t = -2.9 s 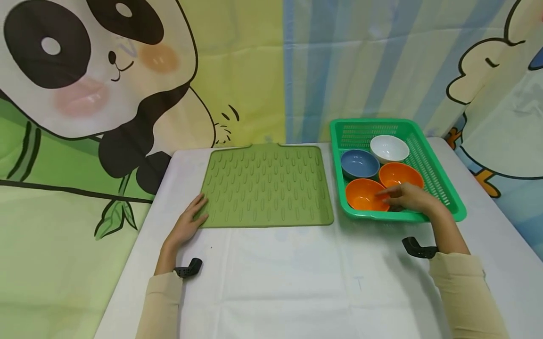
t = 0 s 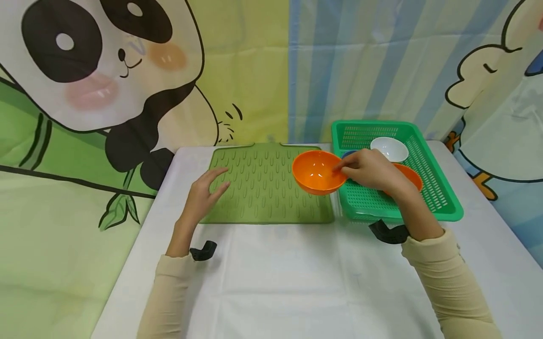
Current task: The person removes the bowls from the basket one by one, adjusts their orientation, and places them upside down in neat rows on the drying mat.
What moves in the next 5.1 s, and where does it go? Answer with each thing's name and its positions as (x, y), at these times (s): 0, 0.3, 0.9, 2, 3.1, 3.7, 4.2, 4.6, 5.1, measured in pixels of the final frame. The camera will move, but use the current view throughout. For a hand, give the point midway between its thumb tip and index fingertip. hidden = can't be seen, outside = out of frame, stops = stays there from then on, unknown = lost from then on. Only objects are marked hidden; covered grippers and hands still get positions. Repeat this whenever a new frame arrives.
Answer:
orange plastic bowl: (319, 173) (320, 172) (315, 175) (314, 175) (313, 178) (310, 175) (306, 178) (302, 181) (300, 182)
left hand: (227, 177) (280, 186) (299, 184) (298, 182) (295, 178) (290, 177) (287, 178) (285, 175) (282, 174)
right hand: (338, 170) (339, 171) (333, 172) (330, 166) (340, 144) (343, 138) (339, 146) (324, 162) (312, 175)

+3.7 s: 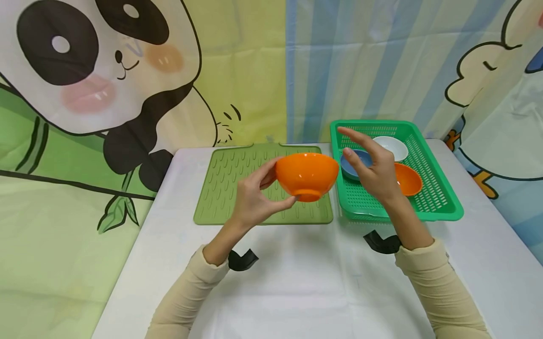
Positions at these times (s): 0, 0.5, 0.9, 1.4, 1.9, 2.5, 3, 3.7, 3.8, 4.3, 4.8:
orange plastic bowl: (308, 176) (304, 179) (300, 182) (298, 183) (296, 186) (296, 189) (296, 189) (294, 189) (294, 189) (280, 183) (265, 170)
left hand: (288, 178) (285, 179) (283, 176) (280, 175) (278, 176) (278, 178) (279, 179) (276, 179) (275, 178) (262, 171) (244, 159)
right hand: (340, 138) (336, 146) (321, 163) (309, 176) (305, 184) (304, 188) (302, 188) (300, 189) (298, 188) (286, 184) (269, 171)

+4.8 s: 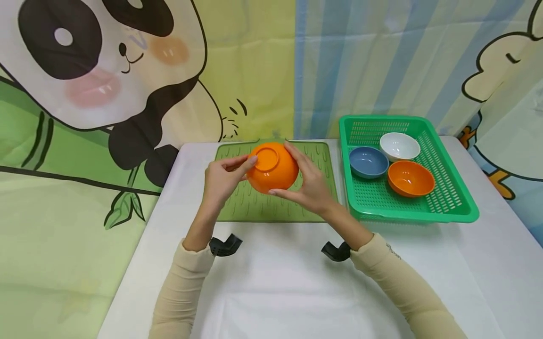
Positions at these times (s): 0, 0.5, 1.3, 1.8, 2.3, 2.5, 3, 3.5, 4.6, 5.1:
orange plastic bowl: (272, 169) (259, 156) (252, 150) (251, 157) (249, 162) stops
left hand: (251, 157) (239, 146) (235, 142) (237, 149) (236, 153) (236, 154) stops
right hand: (276, 169) (261, 156) (253, 148) (252, 154) (250, 159) (251, 159) (252, 160) (252, 161) (261, 139) (334, 106)

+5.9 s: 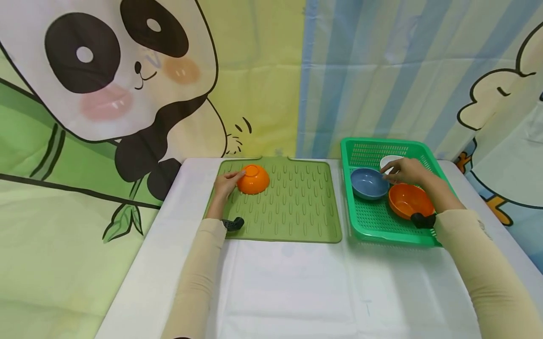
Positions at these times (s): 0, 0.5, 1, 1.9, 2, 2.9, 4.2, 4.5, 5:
blue plastic bowl: (370, 184) (370, 184) (370, 184) (370, 185) (370, 185) (371, 184) (371, 161) (358, 162) (337, 164)
left hand: (239, 173) (239, 173) (239, 173) (238, 173) (238, 173) (239, 173) (252, 152) (270, 158) (293, 175)
right hand: (382, 176) (382, 181) (384, 183) (384, 187) (384, 187) (385, 183) (388, 161) (376, 159) (357, 160)

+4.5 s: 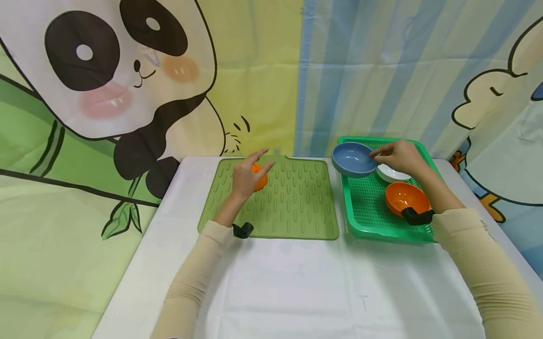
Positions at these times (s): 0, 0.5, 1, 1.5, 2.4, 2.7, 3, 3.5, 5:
blue plastic bowl: (355, 160) (334, 162) (321, 166) (313, 171) (312, 174) (312, 175) (311, 175) (309, 175) (302, 164)
left hand: (268, 156) (291, 173) (301, 180) (299, 178) (296, 177) (294, 177) (294, 177) (292, 177) (286, 170)
right hand: (372, 158) (354, 158) (341, 161) (335, 165) (332, 169) (331, 168) (330, 166) (331, 162) (321, 170)

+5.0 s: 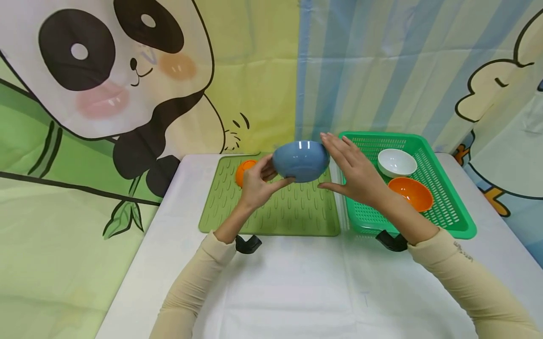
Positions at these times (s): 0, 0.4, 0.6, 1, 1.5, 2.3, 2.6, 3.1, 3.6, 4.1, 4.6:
blue plastic bowl: (301, 161) (301, 160) (301, 160) (301, 161) (301, 163) (301, 165) (301, 165) (303, 165) (303, 167) (301, 173) (296, 176)
right hand: (320, 167) (317, 169) (315, 171) (312, 171) (311, 173) (310, 173) (310, 174) (310, 172) (312, 173) (308, 177) (304, 178)

